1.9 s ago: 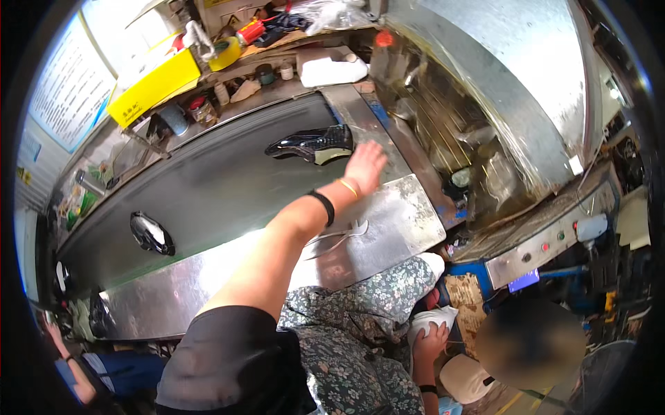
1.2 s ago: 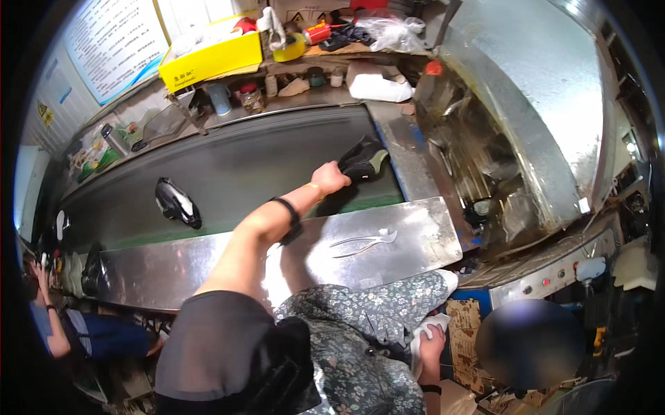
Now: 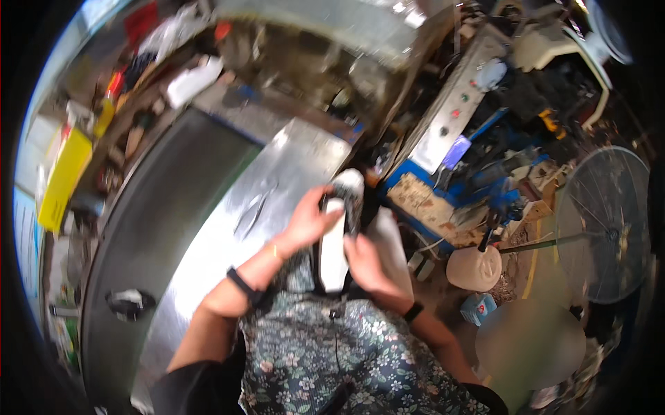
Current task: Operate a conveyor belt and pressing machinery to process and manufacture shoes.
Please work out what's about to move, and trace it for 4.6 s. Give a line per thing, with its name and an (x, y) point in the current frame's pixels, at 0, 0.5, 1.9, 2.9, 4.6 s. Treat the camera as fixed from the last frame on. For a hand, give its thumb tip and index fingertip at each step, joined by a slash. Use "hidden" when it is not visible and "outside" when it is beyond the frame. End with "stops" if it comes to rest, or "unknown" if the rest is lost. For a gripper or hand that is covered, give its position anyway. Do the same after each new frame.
glossy black shoe on green last: (335, 244) (334, 251) (327, 243) (540, 172) hidden
glossy black shoe on green last: (130, 303) (130, 303) (130, 303) (130, 303) (131, 282)
left hand: (340, 212)/(331, 190) (341, 211)/(336, 198) (338, 175)/(341, 192) (326, 266)/(331, 257) (133, 286)/(141, 291)
right hand: (344, 240)/(346, 237) (343, 227)/(350, 235) (350, 176)/(345, 181) (524, 185)/(541, 164) (479, 144)/(478, 135)

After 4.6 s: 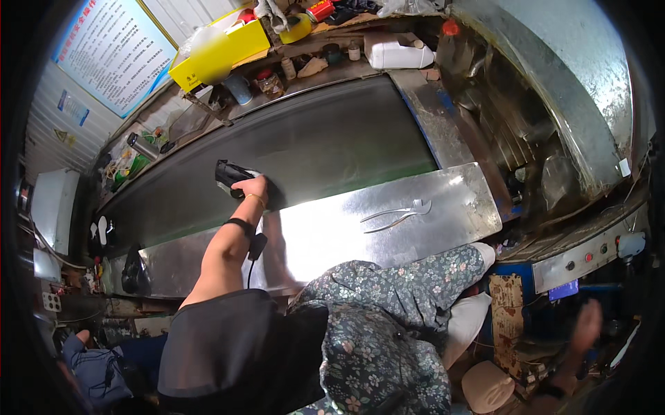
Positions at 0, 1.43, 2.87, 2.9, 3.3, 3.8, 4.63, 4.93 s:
glossy black shoe on green last: hidden (602, 368) (602, 368) (602, 368) (602, 368) (602, 368) (608, 367) (586, 350)
glossy black shoe on green last: (237, 177) (459, 371) (444, 306) (444, 307) (447, 303) (437, 298) (406, 230) (396, 227)
left hand: (234, 179)/(238, 187) (443, 366)/(477, 307) (470, 284)/(476, 269) (470, 284)/(477, 268) (462, 264)/(459, 263) (422, 294)/(425, 266) (388, 275)/(399, 256) (466, 304)/(472, 296)
right hand: (587, 309)/(593, 300) (424, 392)/(473, 323) (460, 294)/(459, 299) (461, 293)/(462, 298) (457, 298)/(474, 288) (445, 299)/(465, 288) (589, 366)/(607, 366) (535, 358)/(569, 361)

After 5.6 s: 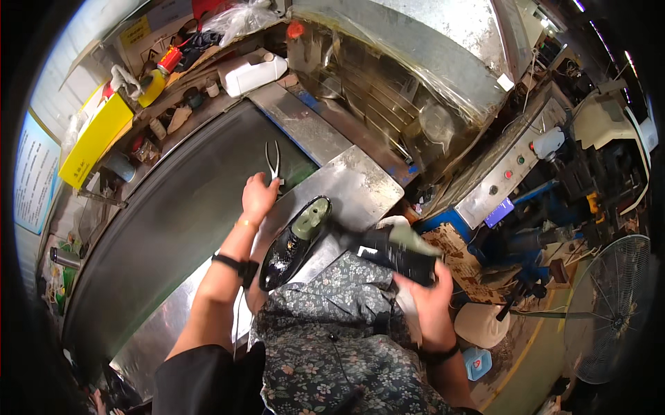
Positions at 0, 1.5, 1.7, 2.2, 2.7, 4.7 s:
glossy black shoe on green last: (399, 252) (380, 124) stops
glossy black shoe on green last: (295, 242) (570, 255) (598, 248) (590, 244) (592, 229) (623, 247)
metal pliers: (274, 169) (246, 255) stops
left hand: (277, 180)/(262, 176) (372, 303)/(382, 290) (362, 308)/(366, 300) (365, 299)/(368, 295) stops
right hand: (432, 266)/(423, 255) (534, 283)/(558, 260) (576, 264)/(595, 245) (558, 257)/(576, 242) (567, 235)/(580, 224) (519, 303)/(523, 293)

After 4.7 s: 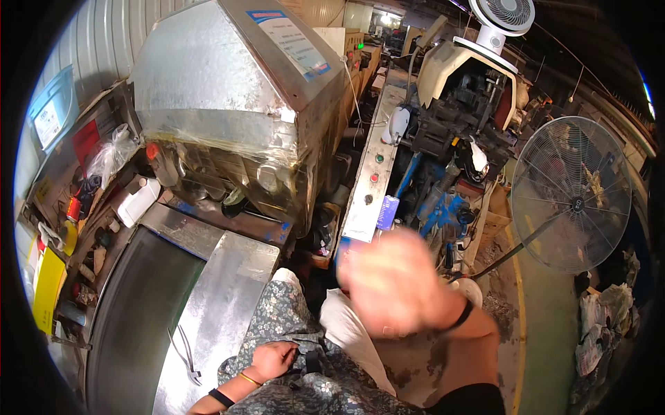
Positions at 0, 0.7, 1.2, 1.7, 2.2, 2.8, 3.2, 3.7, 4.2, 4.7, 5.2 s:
glossy black shoe on green last: (475, 159) (479, 154) (475, 167) (387, 239) (270, 369) (239, 216) stops
glossy black shoe on green last: hidden hidden hidden hidden hidden hidden hidden outside outside (114, 387) (146, 350)
left hand: (294, 352)/(295, 348) (298, 350)/(299, 347) (298, 350)/(299, 347) (296, 326)/(299, 308) (256, 355)/(253, 334) (229, 350)/(214, 335) (225, 344)/(215, 331) (142, 399)/(134, 404) (125, 412)/outside (136, 404)/(127, 409) (160, 384)/(164, 362)
right hand: (371, 291)/(366, 282) (467, 168)/(481, 148) (467, 192)/(486, 171) (370, 293)/(409, 259) (295, 361)/(280, 345) (250, 273)/(252, 260) (261, 336)/(256, 333) (262, 337)/(257, 334) (263, 337)/(258, 334) (259, 333)/(255, 330) (249, 324)/(245, 310)

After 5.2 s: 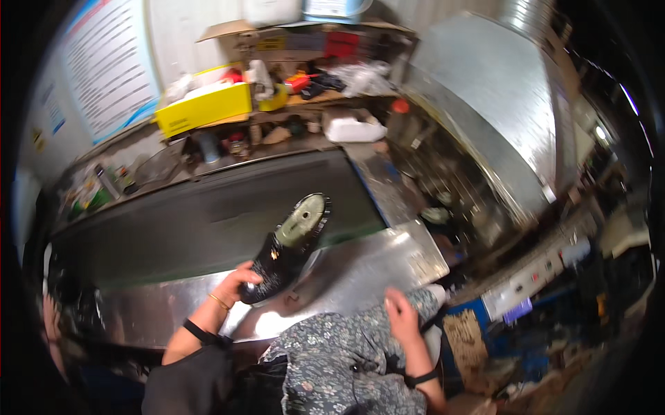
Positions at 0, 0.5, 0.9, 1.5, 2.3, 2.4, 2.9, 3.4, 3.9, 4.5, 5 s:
glossy black shoe on green last: (286, 250) (422, 359) (432, 356) (402, 334) (407, 327) (397, 324) (395, 324) (394, 321) (415, 302) (587, 330) (588, 326)
left hand: (256, 280)/(276, 266) (442, 322)/(442, 334) (441, 321)/(442, 327) (413, 308)/(420, 293) (406, 297)/(402, 293) (402, 299)/(392, 294) (405, 279)/(413, 289) (414, 284)/(412, 294) (386, 273)/(390, 271) (382, 292)/(389, 280) (381, 291)/(389, 279)
right hand: (388, 303)/(393, 290) (415, 357)/(438, 335) (424, 351)/(442, 328) (420, 326)/(410, 320) (410, 320)/(419, 314) (403, 316)/(419, 312) (411, 322)/(417, 310) (430, 284)/(426, 280) (388, 340)/(412, 311) (575, 336)/(589, 330) (574, 338)/(589, 328)

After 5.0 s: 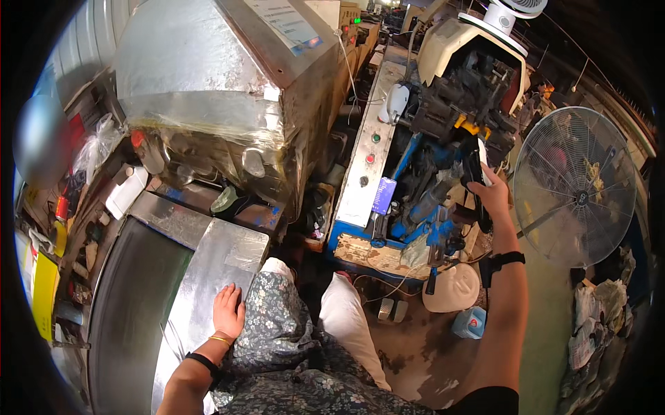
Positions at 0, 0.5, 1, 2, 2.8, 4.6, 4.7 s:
glossy black shoe on green last: (476, 164) (469, 162) (468, 165) (468, 136) (469, 139) (474, 165) (475, 166)
right hand: (469, 184)/(480, 163) (455, 181)/(468, 156) (454, 183)/(468, 160) (458, 151)/(469, 130) (459, 150)/(474, 132) (461, 187)/(482, 166) (461, 188)/(482, 167)

